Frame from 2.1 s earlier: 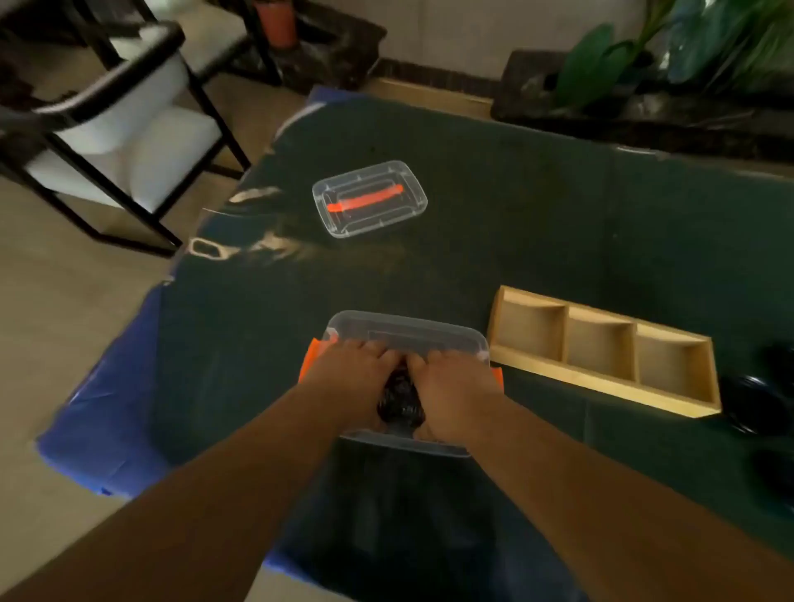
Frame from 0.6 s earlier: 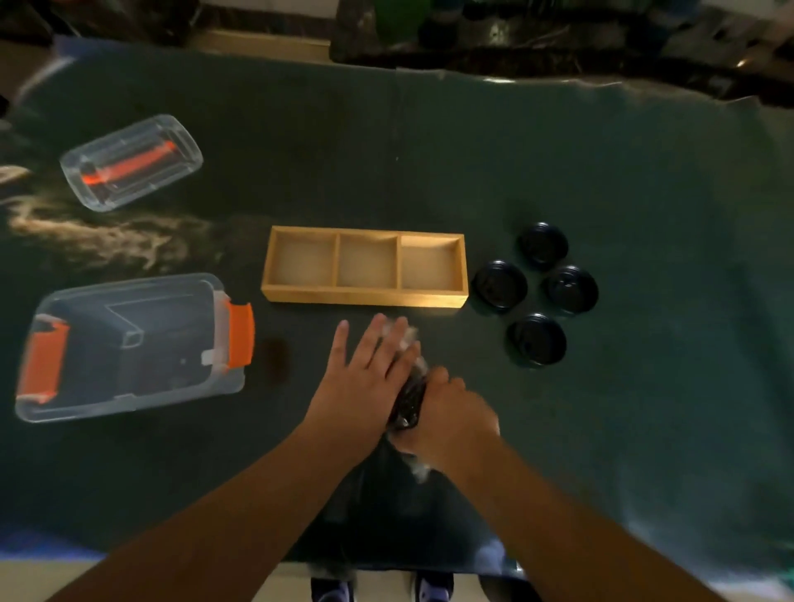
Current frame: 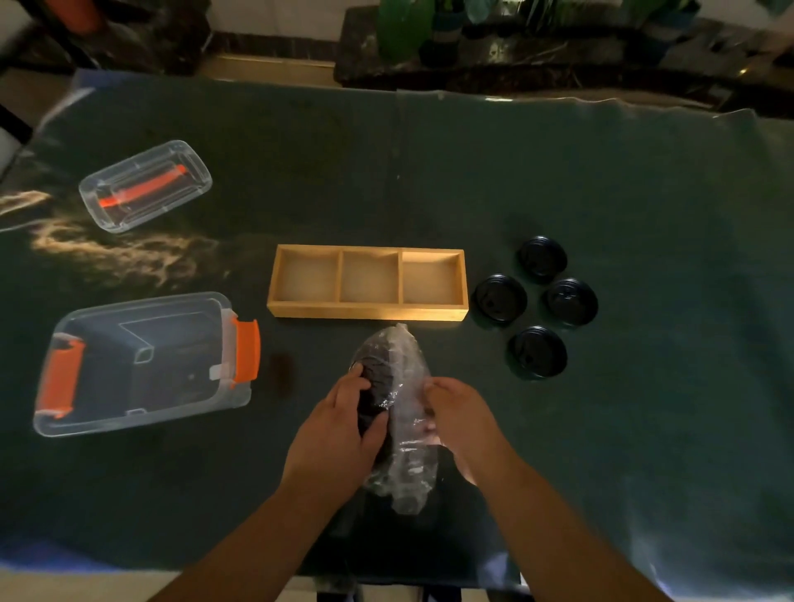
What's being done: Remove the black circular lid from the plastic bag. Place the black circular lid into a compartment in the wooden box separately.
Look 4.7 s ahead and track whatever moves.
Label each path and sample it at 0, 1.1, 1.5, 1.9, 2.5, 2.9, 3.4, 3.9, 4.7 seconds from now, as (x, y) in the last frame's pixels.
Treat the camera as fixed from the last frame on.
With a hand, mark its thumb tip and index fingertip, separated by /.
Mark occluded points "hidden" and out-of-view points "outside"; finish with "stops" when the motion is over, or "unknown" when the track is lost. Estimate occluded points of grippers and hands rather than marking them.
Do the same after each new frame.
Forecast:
clear plastic bag: (399, 416) (391, 405) (412, 403) (399, 418) (410, 414) (417, 419) (375, 435) (380, 416) (382, 454)
stack of black lids: (382, 403) (376, 402) (378, 407) (385, 402) (379, 420) (365, 418) (401, 416) (442, 325) (365, 357)
left hand: (385, 413)/(370, 377) (340, 383)/(344, 400) (354, 391)/(353, 412) (343, 389)/(344, 410) (362, 395)/(367, 413) (341, 393)/(350, 394) (311, 394)/(313, 409) (315, 386)/(294, 363) (366, 366)/(327, 314)
right hand: (425, 393)/(408, 399) (413, 380)/(422, 393) (376, 413)/(364, 404) (390, 392)/(380, 341) (377, 454)/(373, 350) (369, 437)/(388, 364) (414, 421)/(404, 398) (434, 335)/(488, 282) (408, 343)/(414, 322)

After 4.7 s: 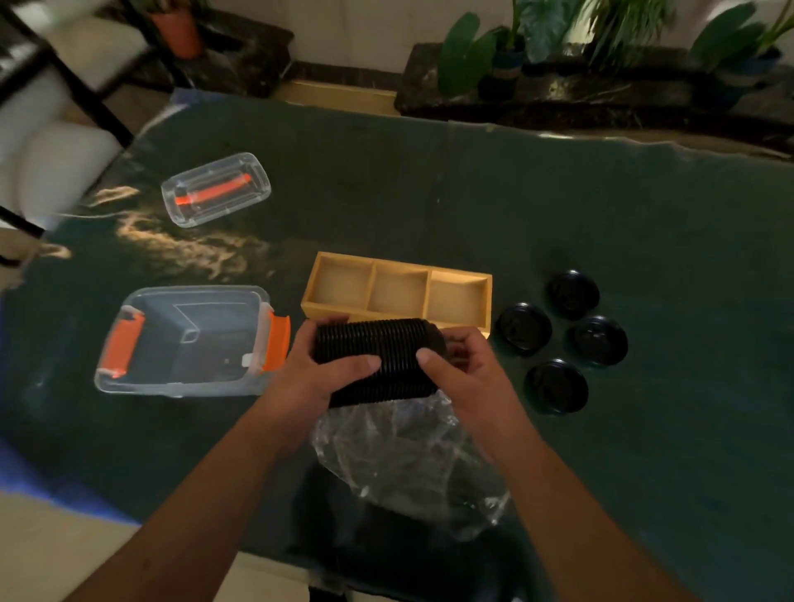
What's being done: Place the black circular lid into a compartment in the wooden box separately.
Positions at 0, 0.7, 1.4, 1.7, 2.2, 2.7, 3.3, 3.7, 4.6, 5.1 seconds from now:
stack of black lids: (378, 360) (323, 325) (234, 271) (229, 260) (239, 267) (260, 272) (268, 266) (347, 270) (329, 274) (331, 272)
short stack of black lids: hidden (373, 324) (357, 261) (330, 266) (332, 267) (331, 264) (337, 271) (341, 276) stops
left hand: (376, 367)/(350, 317) (312, 336)/(302, 293) (230, 276)/(237, 245) (221, 259)/(240, 240) (235, 268)/(248, 249) (256, 277)/(263, 250) (269, 274)/(272, 243) (361, 299)/(350, 244) (349, 295)/(346, 261) (348, 288)/(348, 258)
right hand: (419, 352)/(429, 335) (360, 313)/(368, 301) (340, 248)/(363, 245) (311, 288)/(331, 247) (327, 308)/(329, 255) (330, 309)/(333, 263) (343, 254)/(367, 238) (339, 270)/(358, 253) (373, 296)/(401, 244) (366, 305)/(391, 267)

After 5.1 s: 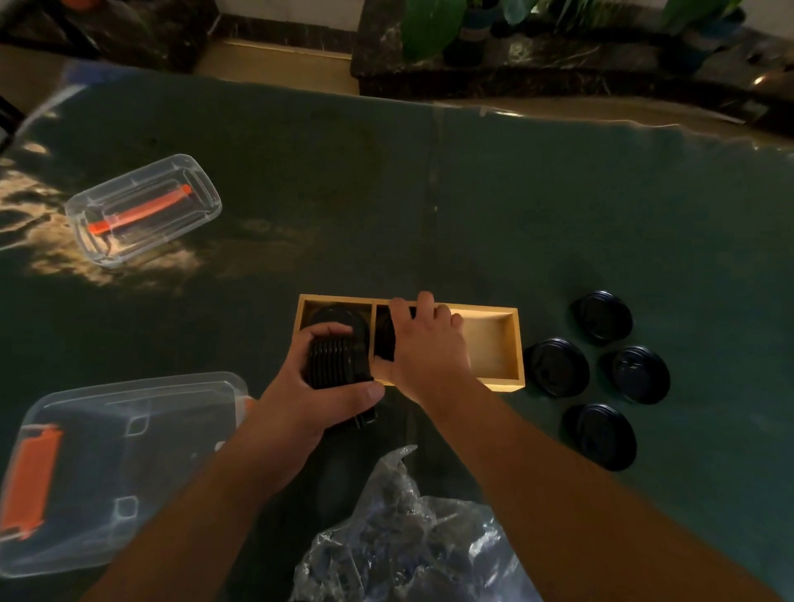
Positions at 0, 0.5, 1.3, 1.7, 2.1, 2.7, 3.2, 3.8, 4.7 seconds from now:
stack of black lids: (340, 369) (348, 365) (361, 371) (436, 403) (472, 381) (478, 342) (470, 343) stops
left hand: (378, 409)/(355, 332) (389, 401)/(361, 332) (397, 386)/(380, 325) (482, 398)/(487, 378) (500, 388)/(478, 356) (474, 401)/(450, 368) (466, 501)/(443, 435) (462, 507)/(440, 432) (459, 508)/(437, 437)
right hand: (370, 362)/(396, 309) (375, 353)/(389, 325) (423, 378)/(437, 308) (413, 447)/(448, 320) (456, 423)/(483, 325) (457, 368)/(484, 302) (449, 357)/(483, 307) (447, 354)/(480, 292) (449, 357)/(473, 312)

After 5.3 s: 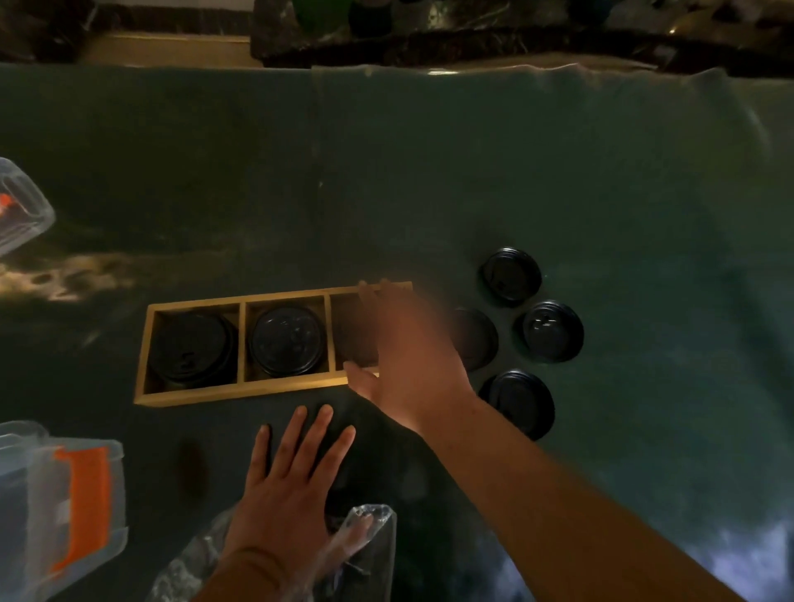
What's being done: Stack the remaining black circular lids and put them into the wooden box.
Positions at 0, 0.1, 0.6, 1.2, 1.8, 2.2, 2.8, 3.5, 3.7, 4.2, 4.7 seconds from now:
black circular lid: (520, 402) (520, 402) (516, 401) (419, 409) (420, 403) (439, 410) (433, 409) hidden hidden hidden hidden
black circular lid: (473, 338) (473, 338) (473, 338) (473, 338) (468, 385) (445, 398) (433, 406) hidden hidden hidden hidden
black circular lid: (550, 331) (550, 331) (550, 331) (550, 331) (550, 331) (550, 331) (550, 331) (467, 383) (441, 389) (442, 398) hidden
black circular lid: (510, 276) (510, 276) (510, 276) (510, 276) (510, 276) (510, 276) (510, 276) (510, 276) (510, 276) (500, 291) (450, 405)
left hand: (369, 512)/(346, 434) (369, 515)/(345, 434) (381, 482)/(350, 433) (409, 391)/(409, 395) (414, 400)/(422, 390) (428, 395)/(434, 392) (424, 407)/(415, 390) (439, 354)/(453, 372) (436, 391)/(434, 383) (433, 393)/(432, 381) (412, 381)/(426, 398)
right hand: (347, 359)/(369, 281) (375, 367)/(394, 304) (497, 427)/(506, 410) (469, 408)/(462, 381) (461, 429)/(462, 420) (446, 436)/(435, 422) (504, 391)/(504, 359) (471, 428)/(462, 417) (459, 434)/(457, 436) (514, 322)/(508, 312) (444, 449)/(437, 427)

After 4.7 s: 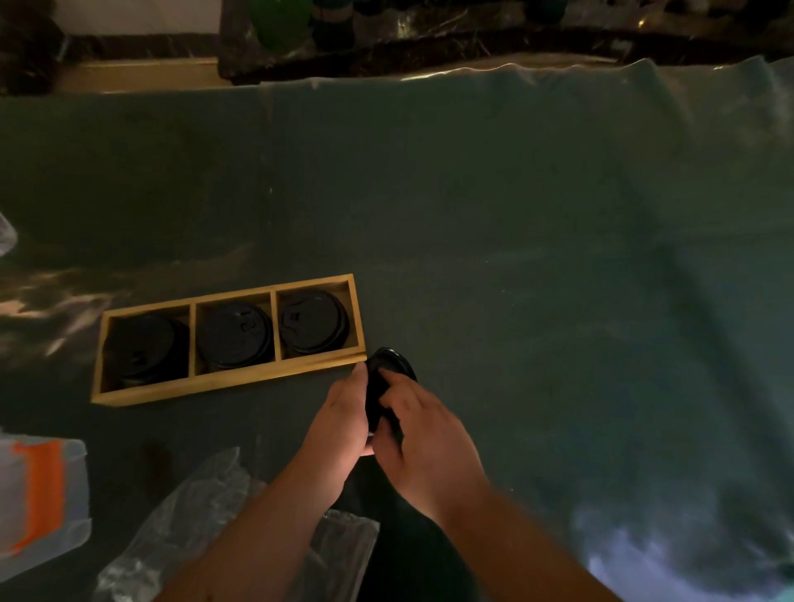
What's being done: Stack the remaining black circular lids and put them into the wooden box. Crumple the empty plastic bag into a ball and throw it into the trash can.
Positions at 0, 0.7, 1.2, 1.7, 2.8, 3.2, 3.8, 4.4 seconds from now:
clear plastic bag: (230, 534) (230, 534) (230, 534) (230, 534) (230, 534) outside hidden hidden
black circular lid: (390, 382) (314, 351) (304, 309) (309, 312) (289, 328) (289, 328) hidden hidden
left hand: (354, 364)/(372, 379) (293, 352)/(278, 347) (288, 306)/(273, 289) (293, 311)/(282, 294) outside outside unknown
right hand: (377, 420)/(374, 402) (326, 346)/(324, 333) (326, 296)/(329, 276) (332, 300)/(330, 280) outside/(275, 493) (272, 564)/(288, 564) unknown

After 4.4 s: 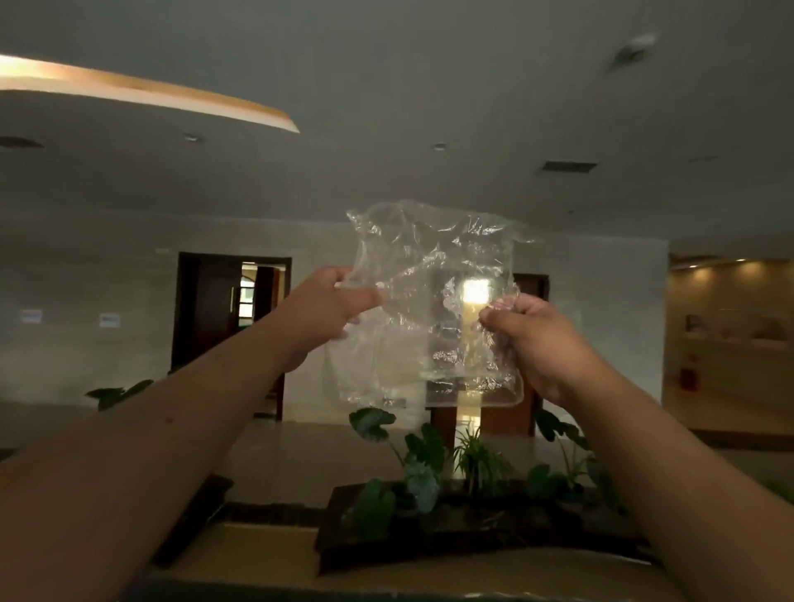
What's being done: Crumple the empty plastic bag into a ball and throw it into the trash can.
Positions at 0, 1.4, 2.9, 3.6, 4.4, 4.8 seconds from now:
clear plastic bag: (432, 304) (380, 343) (365, 296) (380, 294) (359, 310) (366, 331)
left hand: (386, 294)/(364, 273) (380, 251)/(361, 222) (339, 300)/(362, 274) (366, 306)/(354, 275) (326, 314)/(327, 292) (320, 337)/(328, 313)
right hand: (480, 318)/(486, 324) (379, 343)/(387, 346) (369, 304)/(373, 316) (391, 288)/(375, 286) (365, 315)/(359, 306) (361, 337)/(351, 330)

